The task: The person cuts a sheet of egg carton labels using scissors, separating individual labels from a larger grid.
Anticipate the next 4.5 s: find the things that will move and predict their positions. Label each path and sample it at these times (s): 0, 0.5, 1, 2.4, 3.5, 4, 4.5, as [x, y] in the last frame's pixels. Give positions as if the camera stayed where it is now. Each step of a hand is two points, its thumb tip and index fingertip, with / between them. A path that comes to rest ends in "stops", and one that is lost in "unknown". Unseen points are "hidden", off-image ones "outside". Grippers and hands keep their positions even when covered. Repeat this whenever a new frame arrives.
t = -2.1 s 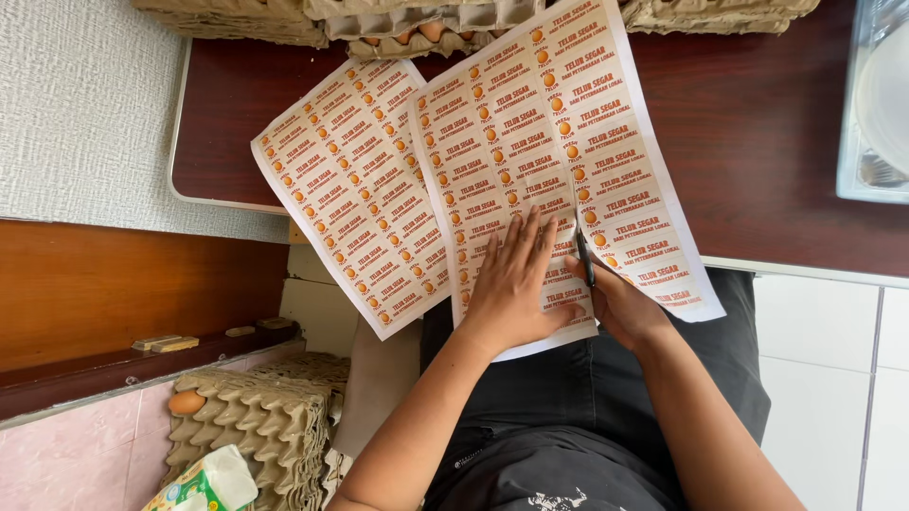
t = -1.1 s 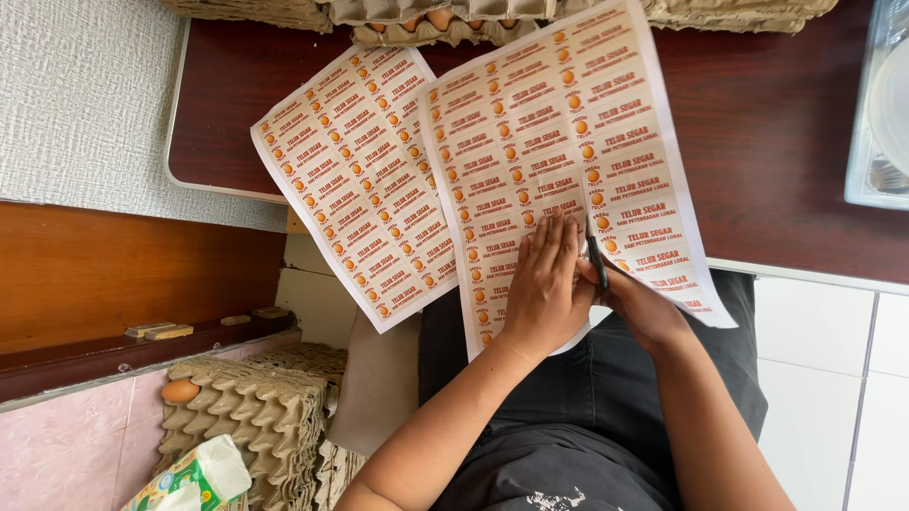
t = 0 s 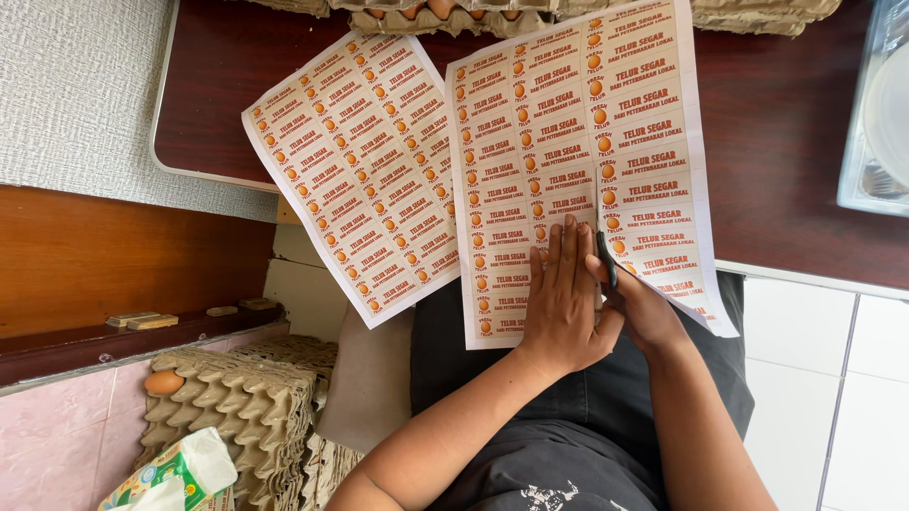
printed egg label sheet: [577, 176] [595, 172] [592, 173] [589, 175] [579, 171] stops
left hand: [611, 312]/[588, 230] [627, 325]/[608, 243] [628, 325]/[609, 243] [592, 236]/[539, 162] [597, 242]/[597, 192] [598, 238]/[585, 189] [599, 240]/[585, 191]
right hand: [584, 229]/[579, 233] [589, 233]/[588, 237] [588, 235]/[592, 240] [606, 242]/[597, 224] [603, 231]/[591, 237] [594, 228]/[589, 235] [596, 228]/[592, 230]

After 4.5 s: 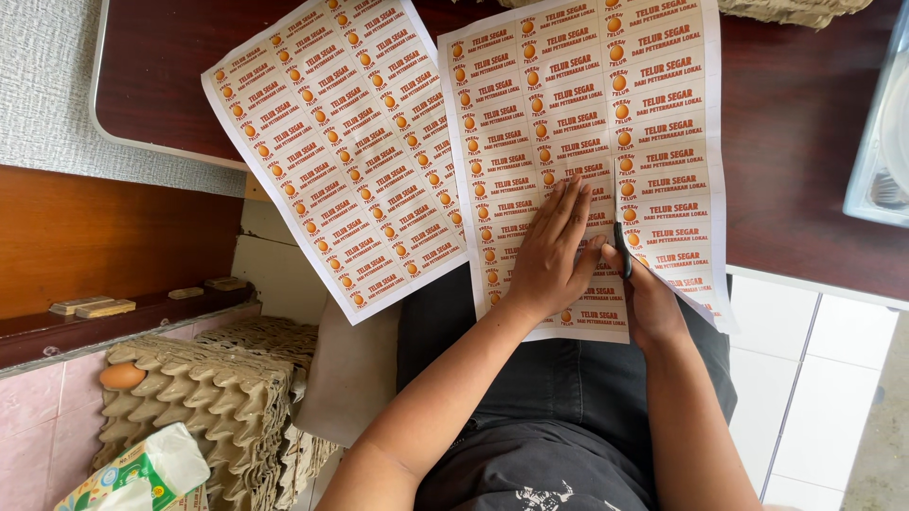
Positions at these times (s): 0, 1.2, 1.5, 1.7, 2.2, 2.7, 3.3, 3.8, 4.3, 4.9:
left hand: [602, 239]/[591, 187] [610, 248]/[601, 189] [609, 246]/[601, 188] [608, 247]/[601, 189] [606, 245]/[601, 190] [602, 244]/[602, 192] [599, 243]/[598, 190] [597, 246]/[598, 192] [605, 251]/[611, 197] [605, 309]/[607, 223]
right hand: [603, 230]/[596, 229] [620, 228]/[612, 227] [618, 227]/[610, 225] [616, 227]/[608, 224] [610, 227]/[603, 224] [603, 228]/[596, 223] [601, 224]/[595, 218] [607, 224]/[600, 218] [607, 229]/[600, 229] [602, 236]/[601, 255]

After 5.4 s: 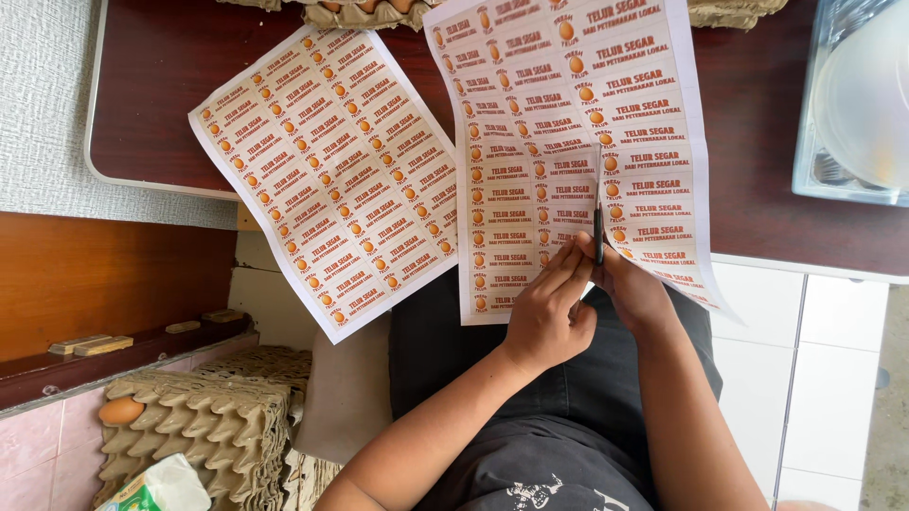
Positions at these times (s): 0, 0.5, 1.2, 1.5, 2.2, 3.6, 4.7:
black-handled scissors: [598, 224] [606, 231] [623, 241] [611, 234] [566, 215] stops
printed egg label sheet: [574, 156] [574, 177] [562, 167] [544, 163] [478, 155] [472, 163] [468, 161]
left hand: [581, 299]/[597, 252] [523, 178]/[456, 158] [507, 188]/[475, 150] [486, 166]/[451, 148] [433, 197]/[372, 149] [428, 208]/[372, 162] [424, 210]/[365, 161]
right hand: [575, 220]/[578, 238] [577, 222]/[573, 226] [596, 259]/[576, 237] [592, 260]/[572, 253] [566, 236]/[519, 242] [558, 236]/[529, 247] [556, 235]/[533, 245]

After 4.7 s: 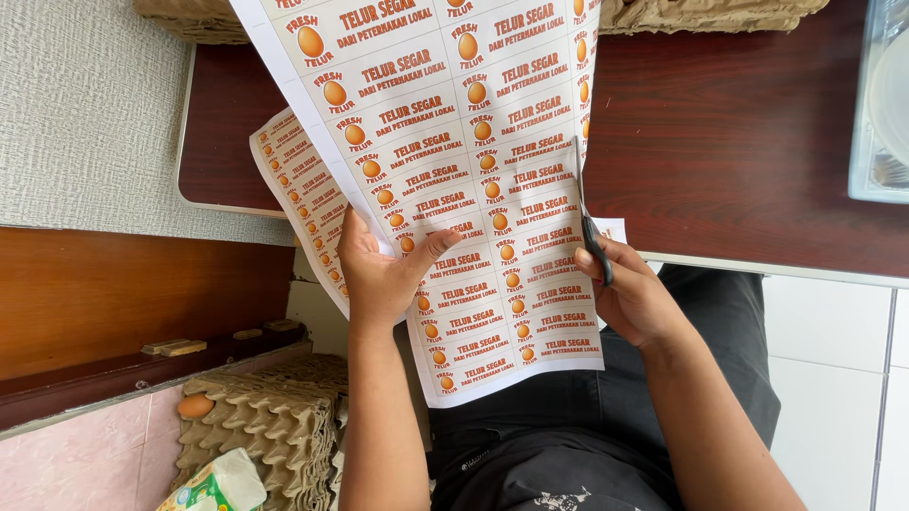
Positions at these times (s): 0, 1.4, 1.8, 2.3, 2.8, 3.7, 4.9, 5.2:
printed egg label sheet: [491, 177] [496, 178] [495, 179] [498, 181] [499, 179] [500, 185] [491, 206] [495, 211]
left hand: [450, 224]/[397, 182] [458, 230]/[405, 187] [457, 227]/[405, 187] [462, 225]/[411, 187] [465, 224]/[412, 186] [464, 228]/[412, 185] [454, 242]/[415, 197] [405, 208]/[413, 220]

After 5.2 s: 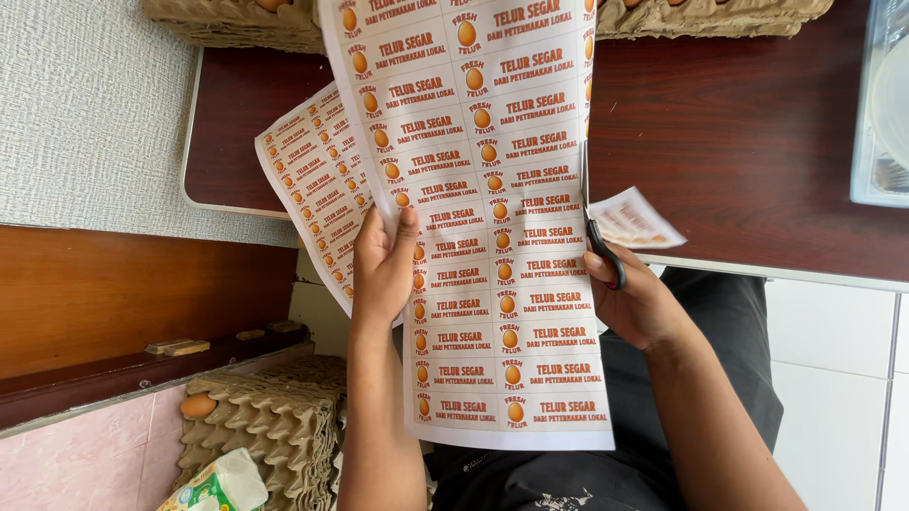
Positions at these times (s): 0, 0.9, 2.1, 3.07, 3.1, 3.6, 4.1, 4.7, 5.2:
black-handled scissors: [591, 227] [589, 231] [583, 240] [577, 252] stops
printed egg label sheet: [497, 213] [499, 229] [494, 247] [487, 255] [487, 252] [487, 252] [492, 256] stops
left hand: [408, 210]/[416, 221] [424, 211]/[424, 210] [416, 192]/[384, 182] [421, 203]/[399, 186] stops
right hand: [583, 249]/[547, 249] [585, 256]/[560, 262] [581, 264]/[568, 271] [583, 281]/[573, 285] [582, 281]/[573, 285] [582, 284]/[575, 287] [584, 282]/[573, 286] [590, 290]/[588, 294] [589, 288]/[585, 293]

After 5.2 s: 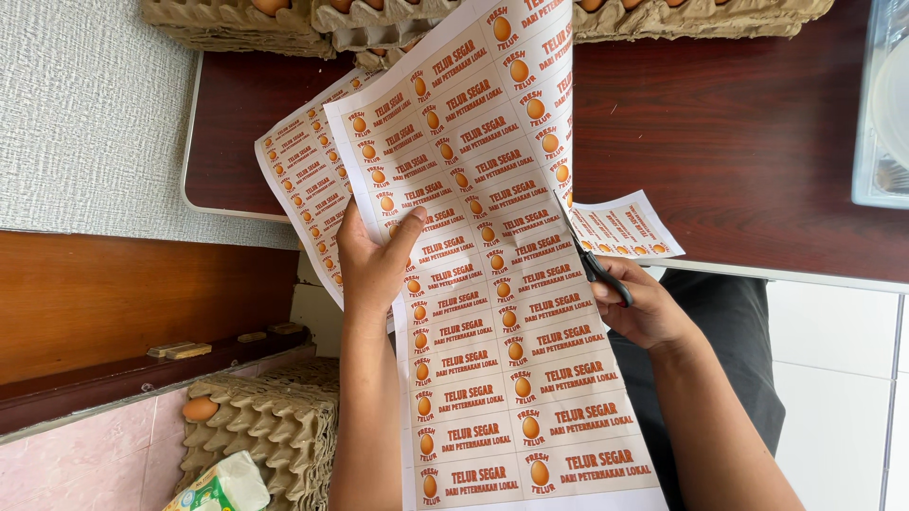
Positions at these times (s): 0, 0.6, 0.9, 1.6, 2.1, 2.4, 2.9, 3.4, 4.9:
printed egg label sheet: [497, 261] [499, 263] [500, 262] [503, 261] [505, 260] [506, 260] [503, 262] [501, 262] [436, 196]
left hand: [425, 205]/[400, 187] [427, 205]/[402, 188] [428, 205]/[401, 187] [428, 206]/[400, 189] [425, 206]/[398, 189] [428, 205]/[399, 189] [425, 207]/[396, 188] [422, 208]/[393, 189] [436, 230]/[400, 192]
right hand: [590, 290]/[586, 295] [596, 293]/[594, 299] [592, 292]/[593, 298] [586, 282]/[578, 275] [592, 282]/[578, 270] [595, 277]/[577, 268] [595, 290]/[586, 291] [598, 288]/[592, 296] [578, 279]/[552, 286]

